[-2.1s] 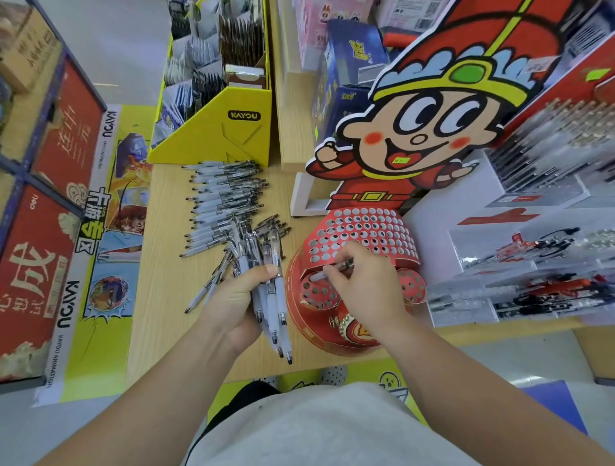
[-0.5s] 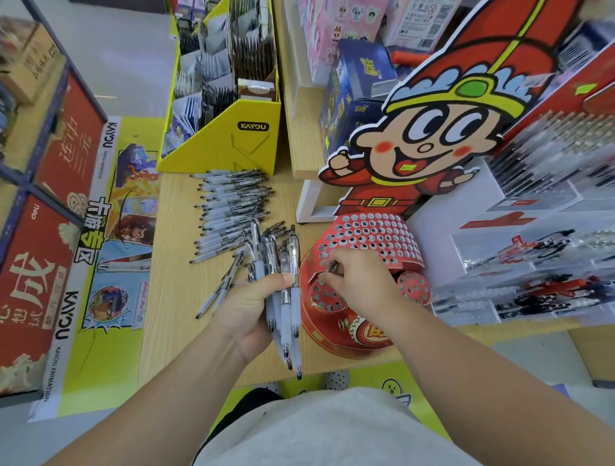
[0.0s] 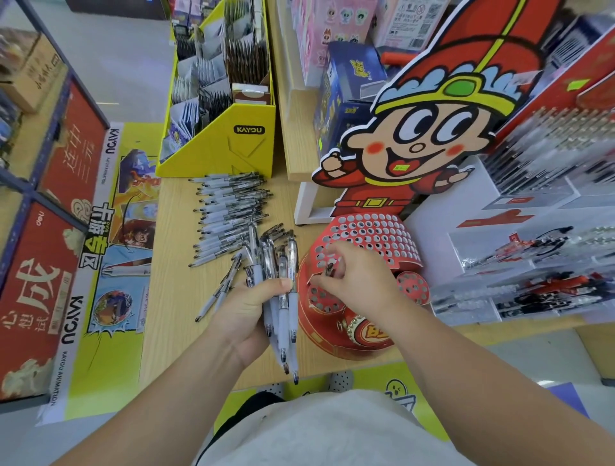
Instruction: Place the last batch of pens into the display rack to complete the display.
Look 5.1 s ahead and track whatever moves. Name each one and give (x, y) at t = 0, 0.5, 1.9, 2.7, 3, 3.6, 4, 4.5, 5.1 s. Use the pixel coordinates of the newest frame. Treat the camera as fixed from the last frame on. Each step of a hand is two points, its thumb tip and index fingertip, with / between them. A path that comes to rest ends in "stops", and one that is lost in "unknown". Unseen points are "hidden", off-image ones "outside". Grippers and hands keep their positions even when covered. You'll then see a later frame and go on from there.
bunch of white gel pens: (277, 305) (294, 297) (276, 296) (280, 296) (297, 298) (289, 300) (281, 306) stops
white gel pen: hidden hidden hidden hidden hidden (364, 280) (361, 271) (347, 275) (343, 272)
left hand: (294, 285)/(293, 284) (328, 289)/(316, 277) (299, 276)/(290, 266) (306, 278)/(295, 265) (326, 292)/(320, 268) (321, 282)/(307, 262) (321, 286)/(281, 261) (321, 293)/(292, 267) (313, 294)/(296, 278)
right hand: (312, 272)/(323, 253) (353, 240)/(359, 243) (340, 266)/(344, 256) (330, 274)/(330, 261) (344, 252)/(342, 246) (373, 247)/(375, 242) (366, 258)/(374, 254) (342, 275)/(350, 269) (336, 277)/(346, 269)

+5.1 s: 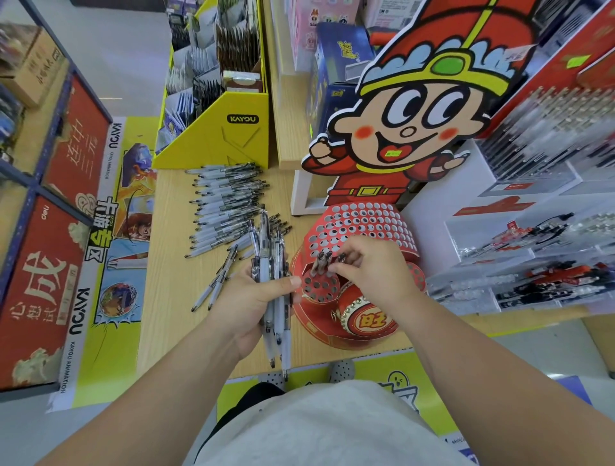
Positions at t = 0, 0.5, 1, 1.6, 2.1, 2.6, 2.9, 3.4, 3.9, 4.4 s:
bunch of white gel pens: (272, 297) (284, 295) (290, 287) (272, 294) (271, 296) (270, 297) (267, 297) (263, 302) (300, 309) (339, 322)
white gel pen: hidden hidden (314, 280) (373, 267) (355, 268) (346, 266) (344, 269) (341, 269) hidden hidden
left hand: (302, 282)/(286, 267) (318, 287)/(307, 261) (318, 261)/(314, 252) (290, 274)/(287, 262) (287, 275)/(283, 261) (286, 275)/(282, 263) (282, 277)/(280, 264) (279, 281)/(277, 269) (330, 298)/(317, 276) (357, 296)/(376, 291)
right hand: (328, 266)/(338, 258) (330, 245)/(340, 243) (321, 243)/(337, 251) (378, 254)/(384, 253) (349, 262)/(357, 259) (338, 266)/(346, 261) (336, 271)/(343, 268) (332, 272)/(343, 265) (347, 255)/(352, 263) (346, 311)/(350, 288)

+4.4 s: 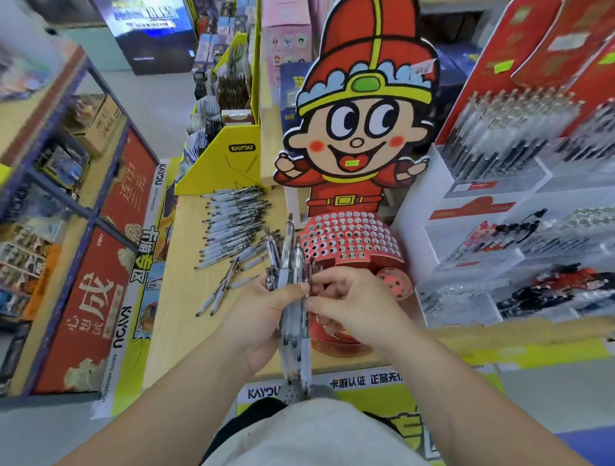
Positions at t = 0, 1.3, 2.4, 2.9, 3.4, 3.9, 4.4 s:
bunch of white gel pens: (290, 309) (260, 335) (241, 329) (224, 317) (224, 302) (238, 298) (261, 301)
white gel pen: (307, 327) (331, 280) (298, 272) (292, 272) (286, 269) (290, 266) hidden
left hand: (311, 288)/(321, 281) (278, 312)/(271, 308) (259, 305)/(251, 303) (242, 296)/(235, 292) (243, 285)/(241, 279) (259, 286)/(254, 272) (290, 302)/(280, 283)
right hand: (301, 301)/(306, 282) (331, 276)/(335, 267) (294, 272)/(297, 267) (291, 269)/(292, 265) (281, 268)/(285, 238) (281, 271)/(288, 234) (291, 261)/(288, 265)

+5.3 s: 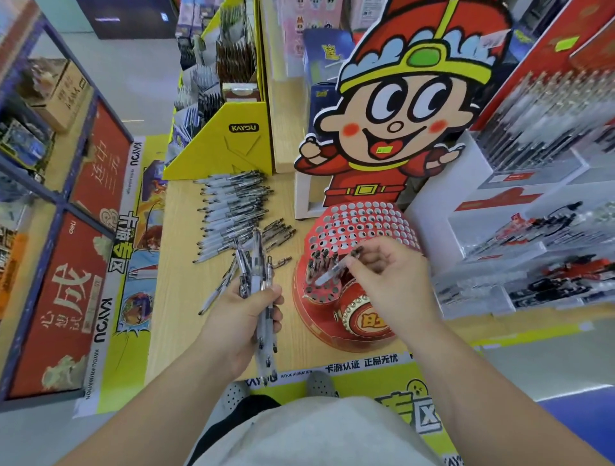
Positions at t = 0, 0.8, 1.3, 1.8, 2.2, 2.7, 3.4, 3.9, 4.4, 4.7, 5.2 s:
bunch of white gel pens: (260, 307) (262, 309) (278, 315) (319, 320) (313, 318) (291, 314) (267, 311) (262, 312) (266, 310) (266, 312) (280, 314)
white gel pen: (337, 268) (322, 275) (323, 269) hidden hidden hidden hidden hidden hidden hidden hidden
white gel pen: hidden hidden hidden (333, 318) (337, 313) (340, 296) (343, 272) (334, 267) (333, 272) stops
left hand: (280, 286)/(272, 283) (284, 290)/(275, 286) (301, 304)/(292, 301) (353, 316)/(343, 309) (339, 308)/(334, 296) (316, 294)/(307, 284) (283, 293)/(277, 289) (279, 293)/(274, 289) (284, 291)/(278, 288) (285, 293)/(278, 289) (302, 301)/(295, 299)
right hand: (348, 259)/(353, 251) (320, 273)/(329, 267) (319, 268)/(332, 263) (342, 282)/(345, 284) (357, 276)/(353, 270) (364, 273)/(361, 257) (349, 265)/(346, 248) (341, 265)/(336, 249) (336, 273)/(334, 255) (334, 280)/(334, 262) (328, 278)/(334, 261)

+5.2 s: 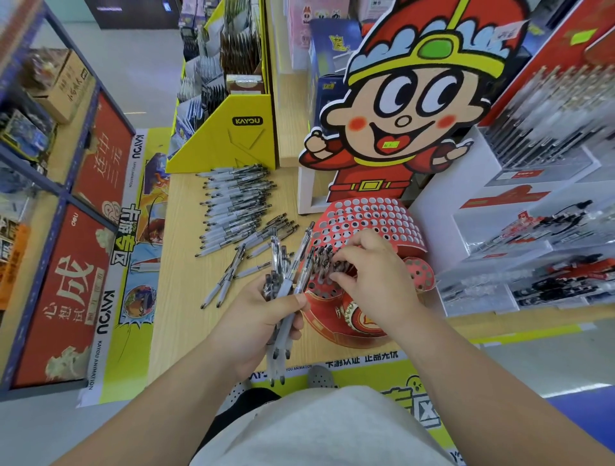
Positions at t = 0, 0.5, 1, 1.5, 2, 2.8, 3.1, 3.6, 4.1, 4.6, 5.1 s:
bunch of white gel pens: (283, 309) (319, 319) (288, 322) (276, 335) (277, 332) (297, 329) (308, 330) (276, 321) (250, 319) (241, 314) (240, 315)
white gel pen: hidden (338, 304) (370, 278) (359, 279) (348, 277) hidden hidden hidden hidden hidden hidden
white gel pen: hidden hidden hidden hidden hidden (324, 288) (342, 292) (356, 263) (326, 274) (315, 273) (313, 273)
left hand: (305, 297)/(298, 295) (348, 307)/(346, 310) (312, 298)/(305, 290) (288, 293)/(287, 301) (289, 296)/(290, 297) (334, 310)/(319, 307) (343, 311)/(338, 317) (294, 278)/(300, 287) (269, 284)/(275, 283) (259, 284)/(268, 283) (259, 284)/(267, 282)
right hand: (331, 274)/(337, 257) (348, 266)/(345, 269) (398, 252)/(397, 253) (364, 269)/(363, 265) (349, 278)/(347, 262) (361, 257)/(357, 257) (367, 260)/(357, 254) (382, 243)/(382, 241) (333, 272)/(331, 267) (324, 272)/(324, 257) (322, 270)/(323, 256)

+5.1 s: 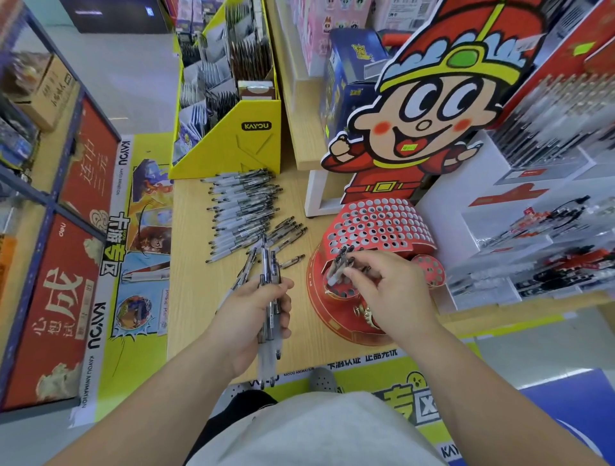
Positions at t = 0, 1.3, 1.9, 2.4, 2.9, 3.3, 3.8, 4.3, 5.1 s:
bunch of white gel pens: (269, 317) (305, 330) (347, 347) (323, 358) (296, 351) (296, 346) (310, 346) (342, 350) (294, 334)
white gel pen: hidden (323, 308) (372, 330) (379, 304) (377, 284) (366, 283) (366, 283) hidden hidden
white gel pen: hidden hidden hidden (336, 310) (300, 306) (299, 301) (318, 297) (370, 300) (371, 278)
left hand: (287, 285)/(293, 284) (337, 302)/(335, 304) (380, 322)/(382, 321) (345, 313)/(350, 320) (313, 303)/(313, 305) (312, 300)/(313, 303) (327, 301)/(334, 304) (373, 311)/(383, 320) (299, 283)/(304, 296)
right hand: (349, 269)/(347, 256) (345, 276)/(337, 263) (386, 291)/(386, 293) (404, 281)/(402, 278) (382, 279)/(382, 268) (366, 280)/(364, 267) (362, 290)/(358, 270) (383, 270)/(377, 265) (381, 271)/(380, 260)

